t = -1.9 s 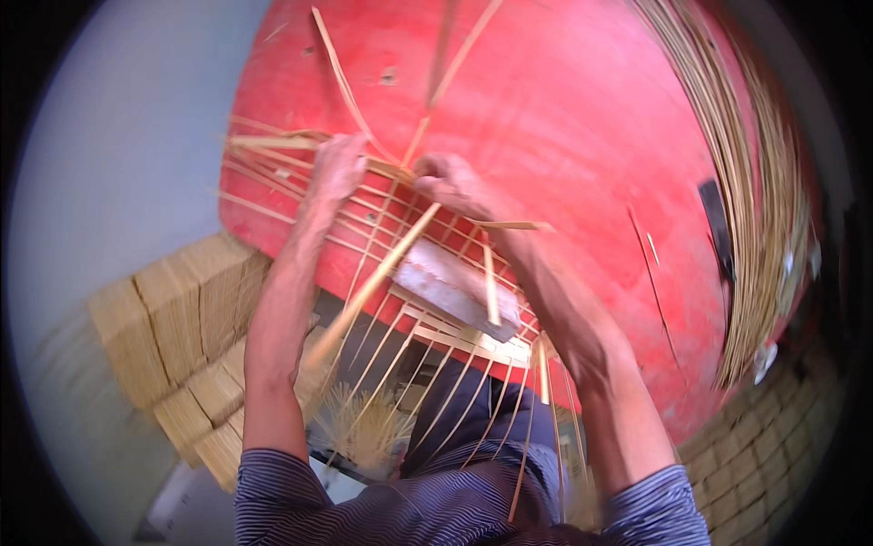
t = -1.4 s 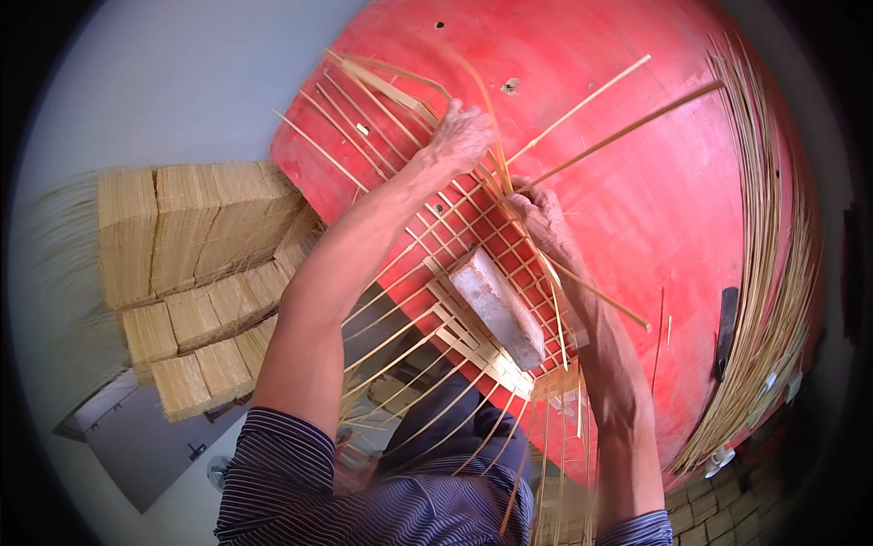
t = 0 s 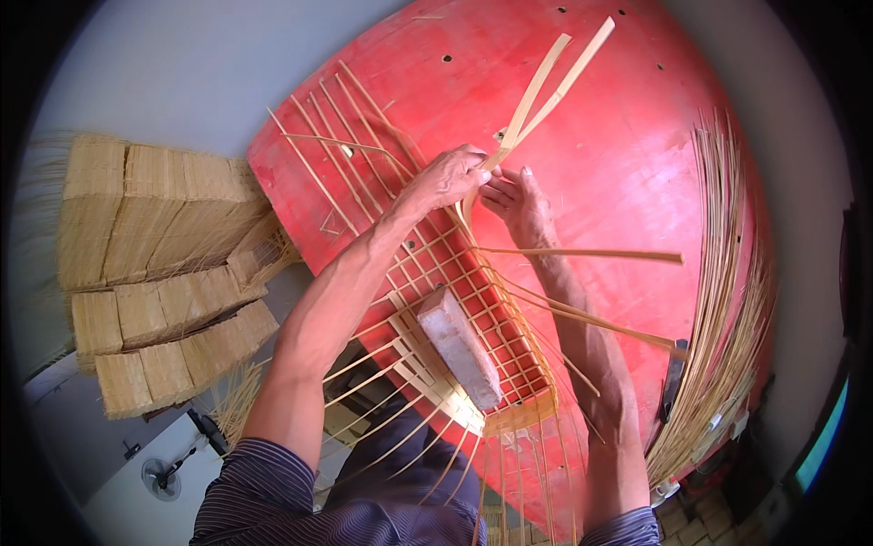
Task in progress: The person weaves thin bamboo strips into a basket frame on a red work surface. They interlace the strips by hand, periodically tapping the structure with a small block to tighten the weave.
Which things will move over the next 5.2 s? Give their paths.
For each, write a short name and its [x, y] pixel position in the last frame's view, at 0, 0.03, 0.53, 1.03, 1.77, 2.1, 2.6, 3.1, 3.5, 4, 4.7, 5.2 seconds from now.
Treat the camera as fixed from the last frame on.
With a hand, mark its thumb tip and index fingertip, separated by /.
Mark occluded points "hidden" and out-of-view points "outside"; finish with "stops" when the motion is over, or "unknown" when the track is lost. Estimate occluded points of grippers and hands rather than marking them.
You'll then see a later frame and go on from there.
woven bamboo basket frame: [471, 307] [468, 305] [460, 309] [467, 322] [491, 321] [484, 324] stops
left hand: [486, 176]/[493, 172] [484, 176]/[491, 171] [468, 183]/[464, 168] [438, 231]/[441, 220] [478, 238]/[470, 217] [466, 244]/[461, 222] [466, 243]/[461, 225] [474, 186]/[482, 175] [477, 185]/[478, 184] [463, 195]/[461, 196] [480, 232]/[476, 231] [482, 224]/[472, 218]
right hand: [523, 169]/[497, 173] [520, 167]/[492, 171] [509, 191]/[493, 195] [704, 228]/[695, 224] [502, 182]/[528, 198] [501, 189]/[504, 207] [506, 197]/[504, 209] [505, 197]/[505, 206] [505, 208]/[504, 214] [496, 209]/[491, 214] [498, 214]/[497, 214] [498, 217]/[495, 216]

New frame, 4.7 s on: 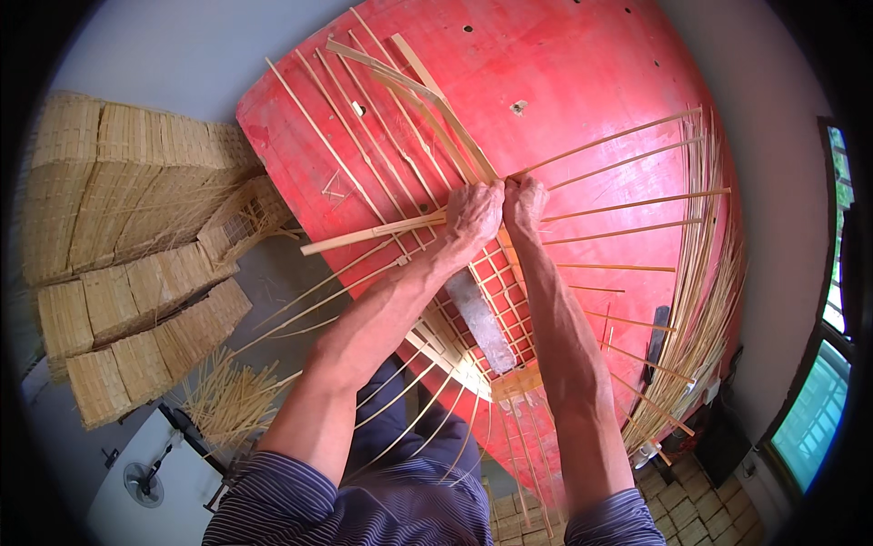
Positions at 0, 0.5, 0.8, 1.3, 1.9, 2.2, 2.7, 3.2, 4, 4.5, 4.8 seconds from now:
woven bamboo basket frame: [491, 287] [491, 286] [485, 278] [485, 277] [485, 278] [487, 281] [485, 277] [484, 280] [488, 282] [487, 283] [473, 281]
left hand: [496, 198]/[492, 196] [498, 190]/[485, 183] [453, 136]/[444, 116] [450, 130]/[451, 132] [447, 168]/[440, 171] [450, 155]/[454, 156] [445, 143]/[456, 170] [470, 181]/[473, 178] [464, 206]/[470, 178] [458, 185]/[468, 173] [407, 180]/[410, 182]
right hand: [512, 181]/[509, 181] [511, 184]/[507, 183] [502, 184]/[499, 183] [499, 184]/[493, 187] [501, 187]/[499, 189] [500, 192]/[496, 195] [500, 187]/[498, 189] [499, 194]/[492, 192] [494, 196]/[489, 183] [489, 180]/[487, 183] [472, 178]/[469, 182]

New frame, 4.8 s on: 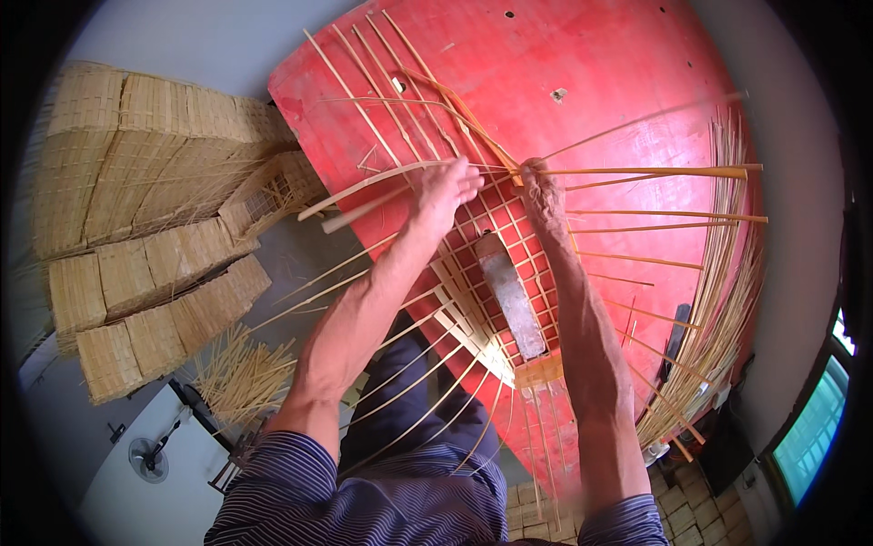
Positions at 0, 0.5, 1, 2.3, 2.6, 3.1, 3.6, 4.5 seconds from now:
left hand: [463, 158]/[465, 161] [474, 135]/[484, 122] [479, 158]/[479, 157] [521, 147]/[498, 129] [508, 181]/[485, 144] [484, 176]/[487, 174] [489, 167]/[488, 168] [482, 148]/[481, 161]
right hand: [526, 164]/[522, 167] [542, 169]/[536, 169] stops

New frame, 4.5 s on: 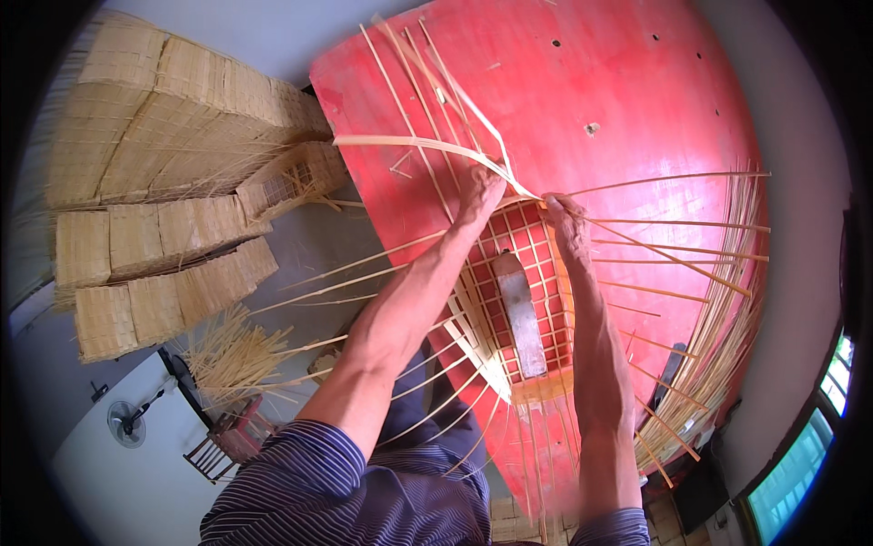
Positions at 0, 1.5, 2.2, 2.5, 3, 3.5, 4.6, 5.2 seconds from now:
left hand: [498, 167]/[496, 179] [510, 214]/[520, 194] [508, 212]/[522, 197] [496, 207]/[513, 192] [516, 217]/[526, 198] [495, 143]/[498, 138] [474, 210]/[471, 203] [479, 182]/[479, 183]
right hand: [552, 197]/[543, 199] [547, 196]/[540, 198] [547, 230]/[552, 227] [525, 196]/[527, 198] [529, 197]/[533, 199] [529, 197]/[536, 202] [529, 196]/[535, 200] [528, 192]/[533, 195]

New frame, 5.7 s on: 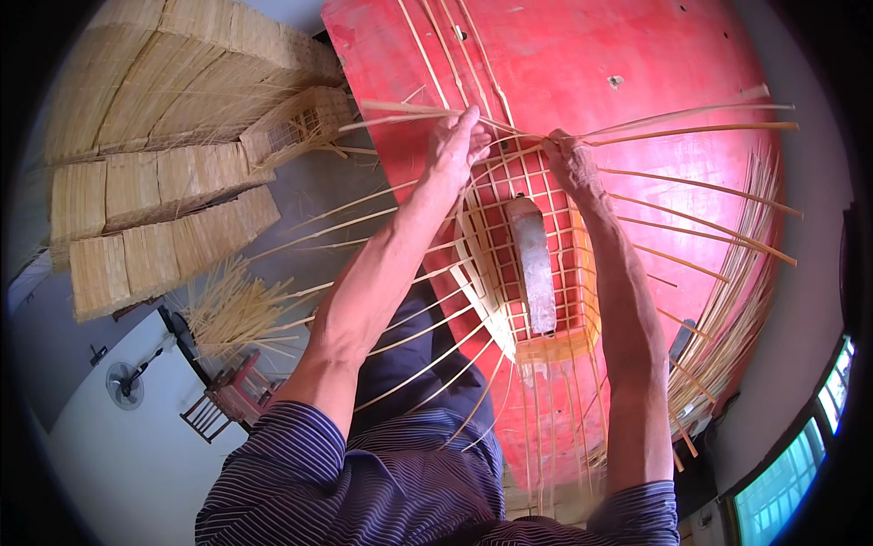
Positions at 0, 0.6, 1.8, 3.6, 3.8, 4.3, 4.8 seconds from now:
left hand: [477, 109]/[471, 115] [487, 168]/[479, 161] [516, 108]/[510, 98] [512, 141]/[527, 114] [515, 143]/[527, 114] [504, 137]/[515, 122] [508, 137]/[517, 122]
right hand: [544, 140]/[548, 144] [541, 141]/[553, 147] [541, 144]/[551, 145] [537, 140]/[548, 142] [541, 143]/[551, 140] [537, 165]/[547, 142] [516, 141]/[536, 135]

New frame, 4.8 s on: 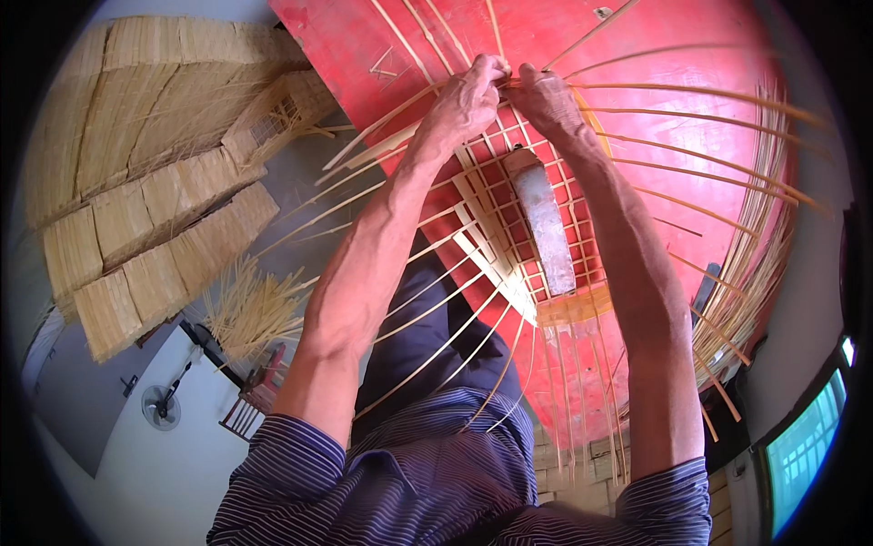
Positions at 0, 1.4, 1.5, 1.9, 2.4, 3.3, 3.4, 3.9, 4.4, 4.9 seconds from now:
left hand: [492, 86]/[499, 68] [434, 60]/[440, 63] [435, 45]/[426, 57] [443, 114]/[435, 116] [450, 66]/[439, 76] [468, 58]/[429, 51] [447, 63]/[415, 71] [495, 70]/[498, 68] [486, 84]/[500, 88] [426, 106]/[422, 102]
right hand: [502, 89]/[524, 80] [509, 84]/[525, 84] [506, 83]/[523, 84] [509, 78]/[527, 81] [506, 87]/[523, 85] [508, 93]/[526, 89] [507, 92]/[524, 86] [516, 92]/[522, 80] [520, 95]/[527, 84] [489, 98]/[502, 87]

